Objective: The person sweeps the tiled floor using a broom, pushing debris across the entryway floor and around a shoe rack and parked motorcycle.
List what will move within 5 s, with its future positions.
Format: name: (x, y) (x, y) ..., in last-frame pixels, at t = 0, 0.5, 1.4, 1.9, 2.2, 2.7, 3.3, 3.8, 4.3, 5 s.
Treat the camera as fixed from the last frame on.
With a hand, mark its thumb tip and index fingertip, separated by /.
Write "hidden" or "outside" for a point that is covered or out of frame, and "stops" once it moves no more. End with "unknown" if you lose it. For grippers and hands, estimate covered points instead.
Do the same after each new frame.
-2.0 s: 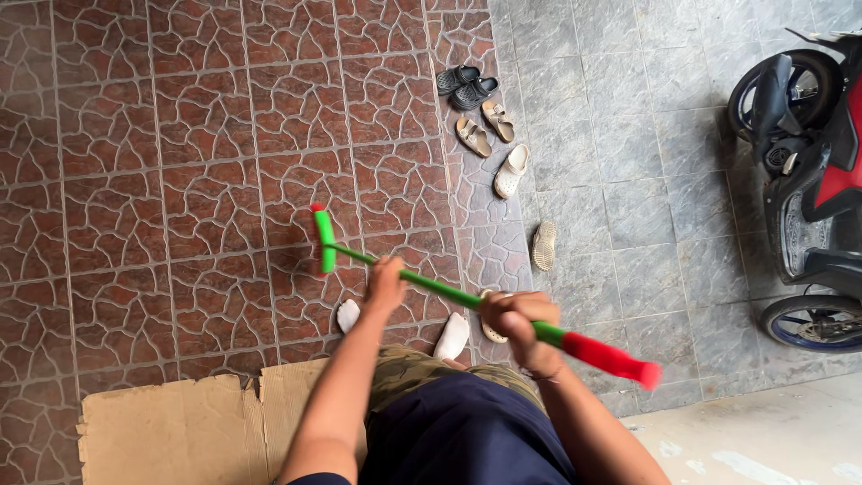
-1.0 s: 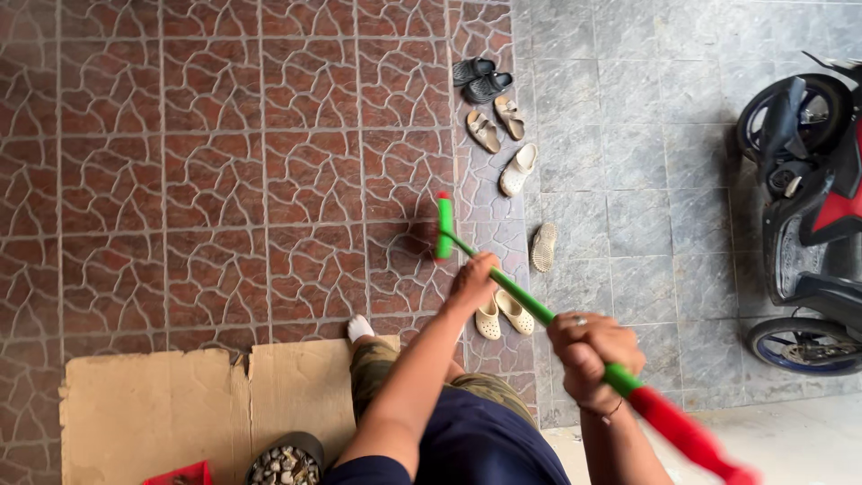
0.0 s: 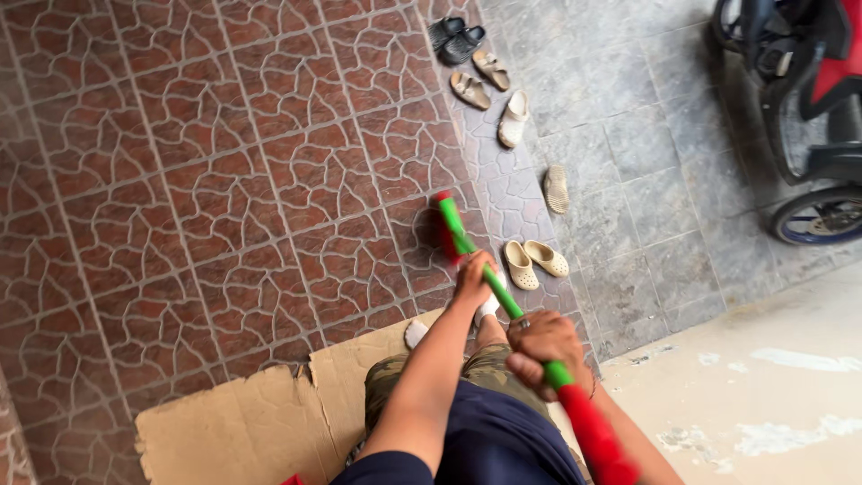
green and red broom: (504, 296) (476, 304) (377, 325) (449, 216) (396, 192) (344, 171) (406, 40) (313, 48) (340, 20) outside
left hand: (492, 265)/(489, 265) (444, 272)/(444, 269) (375, 288)/(369, 290) (434, 201)/(431, 201) (358, 204)/(360, 211) (323, 188)/(325, 189) (417, 77)/(417, 74) (296, 94)/(299, 93) (352, 69)/(337, 61) outside
right hand: (511, 356)/(540, 366) (548, 376)/(561, 384) (361, 399)/(396, 395) (474, 257)/(496, 263) (459, 160)/(480, 174) (357, 106)/(396, 125) outside outside outside outside

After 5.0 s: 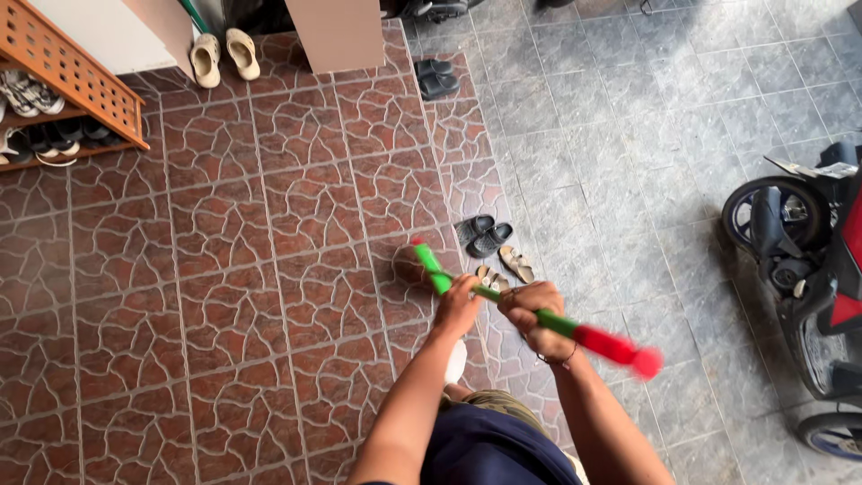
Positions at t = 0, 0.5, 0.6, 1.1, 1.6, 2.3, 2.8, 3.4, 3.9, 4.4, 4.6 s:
green and red broom: (490, 294) (407, 297) (407, 286) (481, 194) (412, 171) (426, 137) (432, 79) (475, 64) (491, 24) (375, 60) (411, 37)
left hand: (481, 291)/(478, 280) (379, 303)/(371, 290) (384, 295)/(376, 285) (475, 209)/(480, 199) (393, 202)/(390, 192) (424, 163)/(426, 152) (408, 123)/(405, 117) (455, 107)/(457, 108) (460, 76)/(460, 67) (352, 102)/(349, 98) (390, 87)/(394, 82)
right hand: (511, 316)/(528, 325) (452, 281)/(456, 297) (440, 272)/(450, 287) (465, 183)/(491, 197) (442, 121)/(453, 151) (413, 99)/(436, 116) outside/(479, 33) outside/(507, 8) outside outside/(407, 6) outside

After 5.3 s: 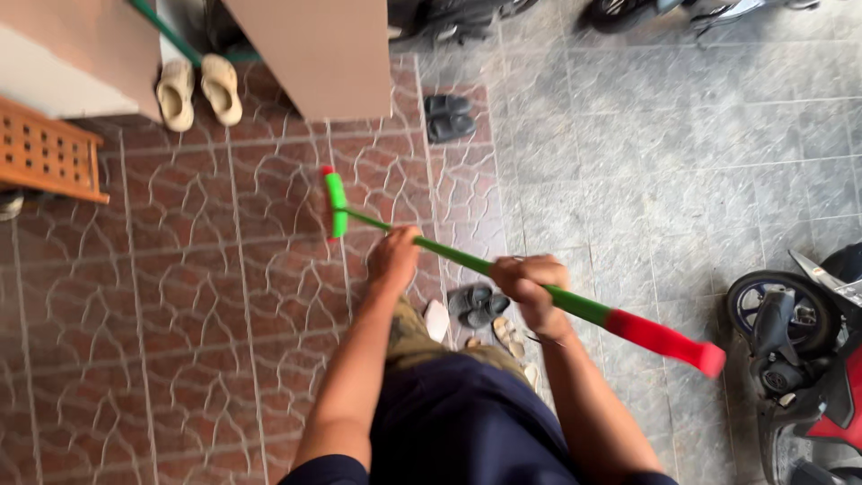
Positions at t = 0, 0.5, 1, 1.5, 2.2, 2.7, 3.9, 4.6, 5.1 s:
green and red broom: (462, 259) (402, 302) (379, 322) (253, 391) (286, 343) (204, 397) (159, 391) (51, 366) (147, 453)
left hand: (413, 238)/(415, 235) (391, 285)/(392, 277) (384, 292)/(383, 282) (253, 367)/(248, 360) (305, 302)/(302, 291) (238, 345)/(230, 345) (214, 392)/(207, 395) (123, 330)/(120, 331) (210, 424)/(207, 431)
right hand: (521, 282)/(524, 298) (400, 349)/(428, 354) (343, 404)/(381, 407) (225, 455)/(262, 448) (224, 467)/(278, 444) outside (38, 404)/(79, 377) outside outside/(40, 469)

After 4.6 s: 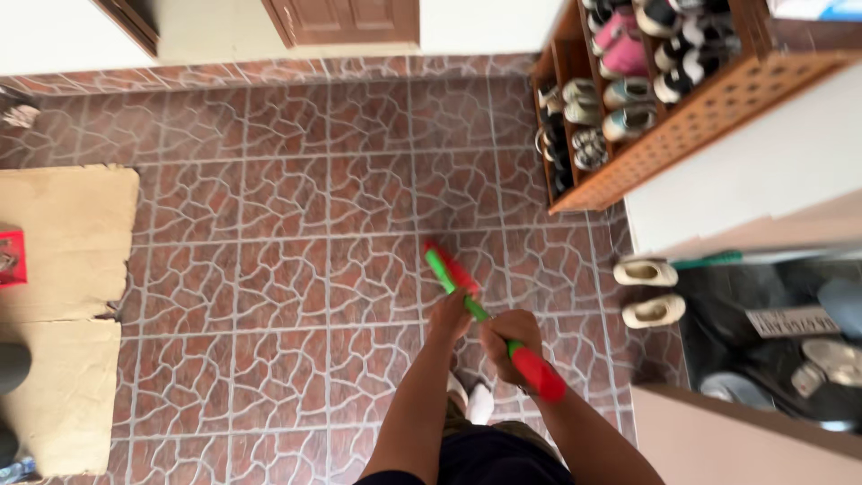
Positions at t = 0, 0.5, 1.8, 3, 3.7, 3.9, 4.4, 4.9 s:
green and red broom: (477, 311) (382, 348) (413, 196) (403, 155) (384, 117) (392, 161) (373, 167) (386, 36)
left hand: (473, 300)/(470, 293) (378, 355)/(371, 348) (419, 222)/(413, 219) (406, 180)/(397, 173) (389, 158)/(381, 158) (393, 209)/(383, 207) (374, 214)/(367, 208) (388, 74)/(380, 70)
right hand: (481, 332)/(497, 344) (395, 321)/(411, 335) (410, 144)/(433, 155) (391, 115)/(417, 121) (371, 37)/(397, 50) (382, 75)/(403, 92) (370, 86)/(393, 95) outside

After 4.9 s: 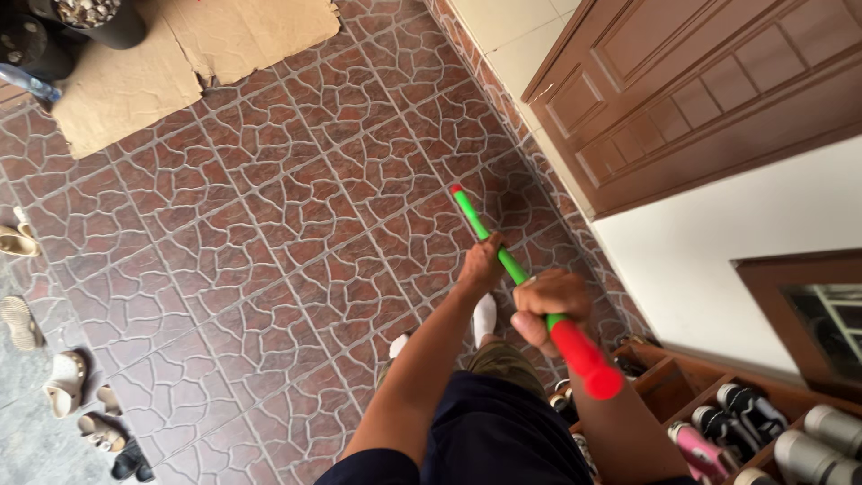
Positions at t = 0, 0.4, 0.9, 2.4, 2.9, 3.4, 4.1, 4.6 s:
green and red broom: (513, 268) (524, 243) (452, 284) (488, 212) (380, 267) (489, 164) (489, 113) (378, 152)
left hand: (506, 253)/(506, 242) (494, 248)/(495, 239) (415, 296)/(413, 289) (459, 232)/(455, 225) (353, 282)/(352, 278) (473, 178)/(471, 168) (455, 150)/(456, 139) (348, 197)/(346, 190)
right hand: (512, 314)/(537, 325) (570, 225)/(588, 243) (519, 245)/(530, 263) (544, 165)/(551, 194) (416, 236)/(433, 255) (520, 143)/(535, 167) (549, 40)/(554, 69) (419, 74)/(431, 97)

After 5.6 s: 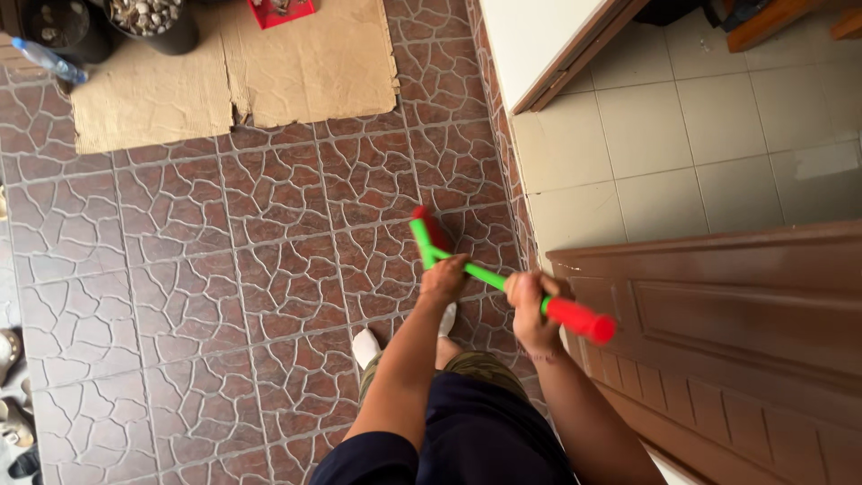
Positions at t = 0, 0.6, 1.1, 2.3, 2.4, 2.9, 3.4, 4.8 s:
green and red broom: (486, 276) (338, 285) (484, 234) (415, 209) (431, 181) (479, 87) (390, 97) (449, 114)
left hand: (469, 275)/(469, 260) (310, 287)/(310, 279) (452, 235)/(451, 223) (373, 221)/(371, 216) (385, 202)/(386, 193) (466, 114)/(467, 106) (375, 131)/(373, 122) (446, 145)/(446, 137)
right hand: (527, 274)/(527, 301) (389, 287)/(398, 298) (553, 240)/(560, 260) (488, 178)/(492, 200) (507, 139)/(511, 168) (495, 21)/(508, 58) (418, 22)/(423, 57) (446, 46)/(457, 78)

